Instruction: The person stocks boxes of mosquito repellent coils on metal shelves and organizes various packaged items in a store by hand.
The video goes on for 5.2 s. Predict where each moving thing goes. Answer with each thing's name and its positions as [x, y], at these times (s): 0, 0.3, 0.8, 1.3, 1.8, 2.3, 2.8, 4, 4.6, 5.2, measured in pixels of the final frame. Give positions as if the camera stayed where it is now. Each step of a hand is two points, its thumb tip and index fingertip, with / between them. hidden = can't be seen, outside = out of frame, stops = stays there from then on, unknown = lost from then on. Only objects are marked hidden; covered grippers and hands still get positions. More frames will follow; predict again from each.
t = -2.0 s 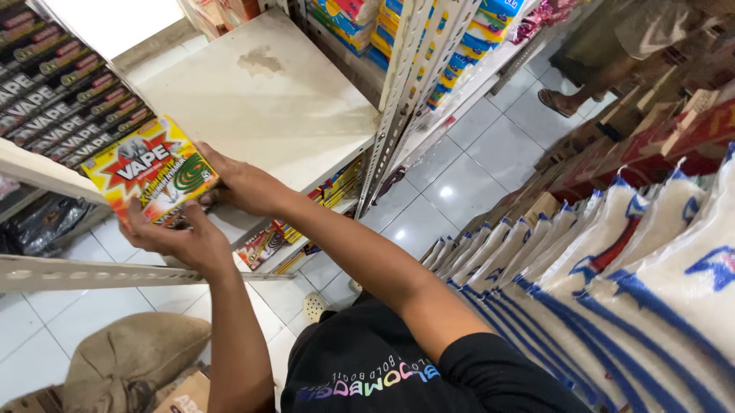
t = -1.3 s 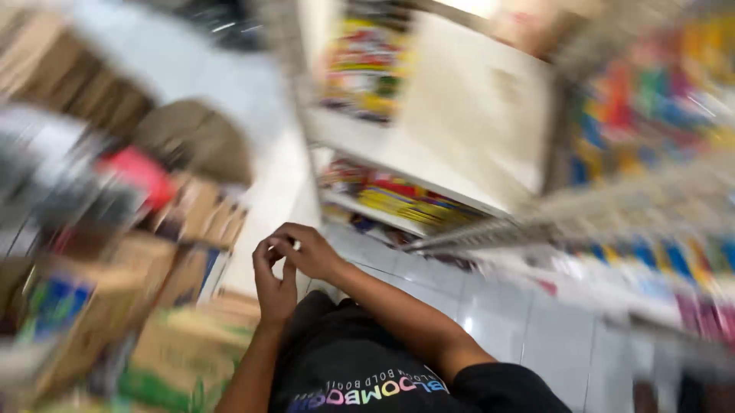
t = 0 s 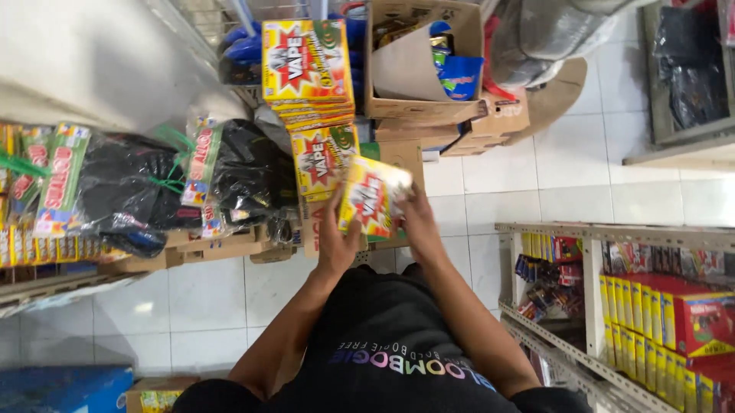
yellow VAPE mosquito coil box: [373, 197] [502, 225] outside outside outside outside stops
yellow VAPE mosquito coil box: [325, 158] [325, 158] [325, 158] [325, 158] [325, 158] [325, 158] [325, 158] [358, 182] [577, 246] outside
left hand: [360, 218]/[341, 191] [483, 213]/[485, 184] outside outside outside outside [613, 263]/[623, 227] [347, 214]/[318, 189] [578, 228]/[581, 183] outside
right hand: [398, 201]/[403, 183] [526, 236]/[514, 224] outside outside outside outside [655, 256]/[635, 256] [388, 202]/[405, 177] [617, 281]/[621, 251] outside

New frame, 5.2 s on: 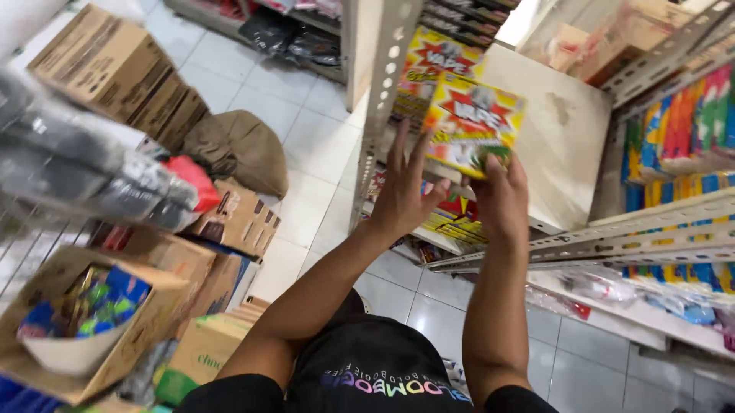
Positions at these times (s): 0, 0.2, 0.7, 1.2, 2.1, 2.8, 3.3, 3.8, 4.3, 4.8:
yellow VAPE mosquito coil box: [474, 126] [459, 87] [448, 65] [439, 63] [439, 63] [439, 63] [439, 63] [439, 63] hidden hidden
yellow VAPE mosquito coil box: hidden hidden hidden hidden outside outside [301, 308] [476, 95] [448, 45] [452, 37]
left hand: [447, 186]/[421, 132] [448, 127]/[415, 84] [420, 103]/[411, 102] [424, 165]/[388, 129] outside outside [271, 328]/[246, 284] [456, 139]/[418, 94] [408, 82]/[392, 66] [414, 93]/[411, 86]
right hand: [489, 158]/[484, 146] [478, 116]/[494, 106] [464, 73]/[486, 67] [476, 152]/[479, 142] outside outside [338, 293]/[328, 284] [502, 115]/[492, 115] [476, 66]/[495, 39] [495, 57]/[496, 43]

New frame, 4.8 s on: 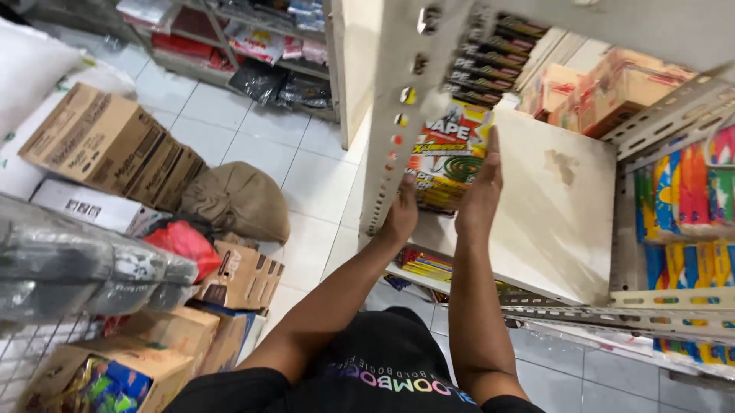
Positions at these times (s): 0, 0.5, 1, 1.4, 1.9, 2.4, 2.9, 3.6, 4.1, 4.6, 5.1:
yellow VAPE mosquito coil box: [448, 140] [432, 171] [432, 171] [432, 171] [432, 171] [432, 171] [432, 171] hidden hidden hidden hidden
yellow VAPE mosquito coil box: outside outside outside outside outside outside [476, 211] [453, 109] hidden hidden hidden
left hand: [413, 179]/[408, 167] [420, 277]/[387, 246] outside outside outside outside [446, 277]/[415, 234] [424, 167]/[415, 147] [391, 278]/[372, 251] outside outside
right hand: [496, 158]/[493, 132] [455, 271]/[454, 249] [267, 409]/[272, 410] outside outside outside [499, 259]/[502, 232] [463, 134]/[483, 104] [424, 258]/[419, 248] outside outside

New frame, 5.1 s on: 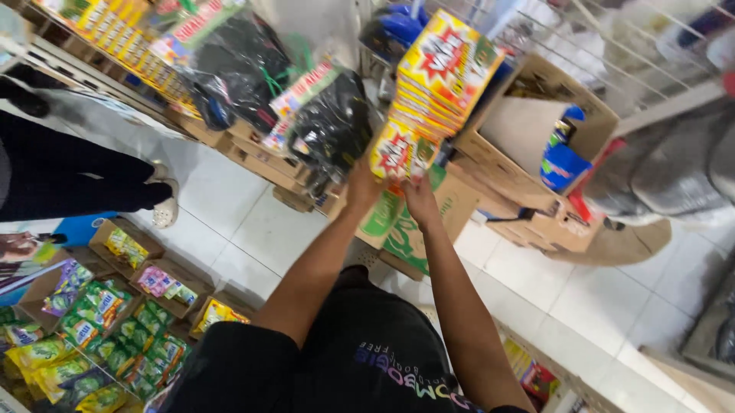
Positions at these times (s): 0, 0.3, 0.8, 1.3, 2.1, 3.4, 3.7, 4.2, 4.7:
yellow VAPE mosquito coil box: [404, 151] [400, 162] [490, 264] outside outside outside outside outside outside
left hand: [393, 179]/[369, 151] [392, 190]/[368, 160] [476, 256]/[484, 230] outside/[671, 371] outside outside outside outside [621, 373]/[604, 379]
right hand: [405, 180]/[410, 163] [402, 185]/[409, 174] [515, 295]/[509, 284] outside outside outside outside outside [504, 293]/[514, 294]

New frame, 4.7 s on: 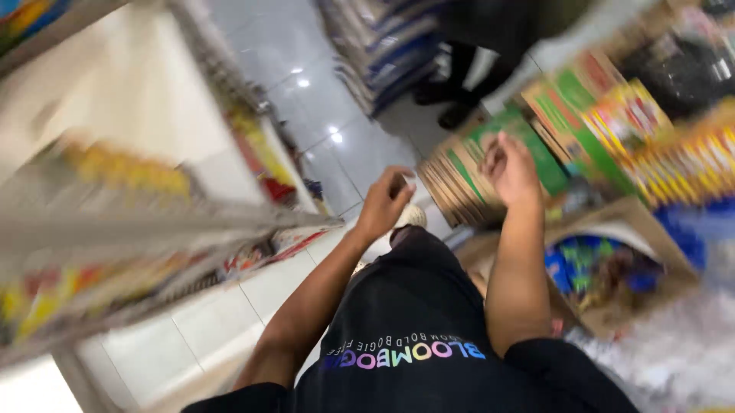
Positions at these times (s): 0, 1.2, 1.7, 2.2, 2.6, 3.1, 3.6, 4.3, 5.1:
yellow VAPE mosquito coil box: [627, 117] [617, 130] [486, 122] [324, 267] [132, 371] [34, 274] outside stops
left hand: [412, 187]/[410, 173] [585, 126]/[580, 117] [468, 151]/[450, 113] [311, 297]/[294, 263] outside/[107, 390] [54, 342]/[120, 312] [89, 316]/[150, 308] [448, 180]/[448, 182] [588, 121]/[581, 110]
right hand: [505, 135]/[496, 147] [618, 159]/[615, 168] [508, 129]/[496, 115] [359, 251]/[322, 234] [226, 366]/[179, 320] [153, 296]/[147, 303] [126, 299]/[116, 324] [538, 158]/[530, 160] [619, 146]/[613, 155]

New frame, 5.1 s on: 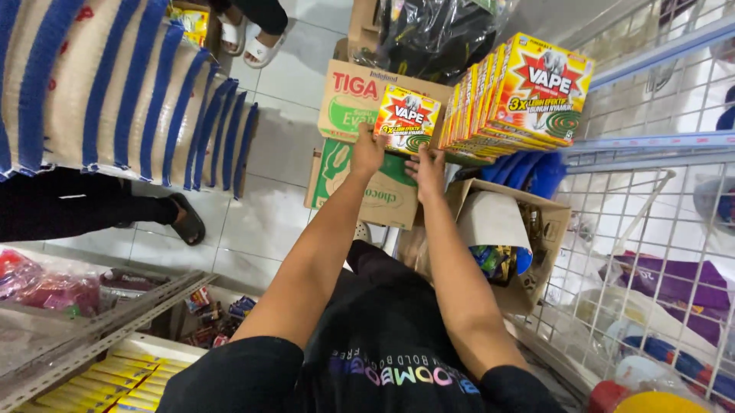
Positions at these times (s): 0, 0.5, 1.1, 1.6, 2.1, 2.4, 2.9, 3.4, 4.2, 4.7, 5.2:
yellow VAPE mosquito coil box: [407, 119] [320, 218] outside outside outside outside outside outside outside outside hidden
left hand: [383, 134]/[371, 127] [305, 244]/[303, 233] outside outside outside outside outside outside outside outside [320, 320]/[316, 304]
right hand: [422, 143]/[426, 146] [343, 210]/[338, 202] outside outside outside outside outside outside outside outside [407, 216]/[397, 219]

